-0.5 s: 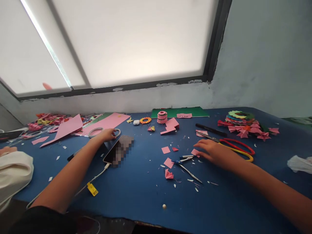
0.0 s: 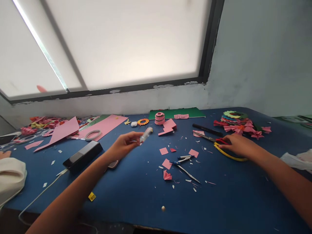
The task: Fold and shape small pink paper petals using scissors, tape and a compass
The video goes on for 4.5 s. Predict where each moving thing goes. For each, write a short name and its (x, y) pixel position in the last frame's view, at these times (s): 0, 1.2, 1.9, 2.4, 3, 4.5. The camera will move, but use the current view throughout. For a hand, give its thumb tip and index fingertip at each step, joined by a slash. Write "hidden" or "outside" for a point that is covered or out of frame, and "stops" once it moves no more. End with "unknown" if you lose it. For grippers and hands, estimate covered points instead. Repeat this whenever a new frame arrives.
thin white tape roll: (146, 135) (145, 154) (144, 153) (152, 152) (155, 151) (145, 153)
scissors with red and yellow handles: (219, 142) (189, 143) (187, 152) (186, 156) (186, 157) (187, 152)
left hand: (140, 142)/(146, 136) (154, 158)/(153, 153) (142, 143)/(148, 148) (153, 150)/(156, 142) (158, 160)/(156, 142) (152, 161)/(151, 141)
right hand: (217, 139)/(218, 136) (191, 153)/(198, 144) (187, 160)/(193, 148) (186, 164)/(190, 153) (186, 165)/(192, 156) (187, 159)/(192, 147)

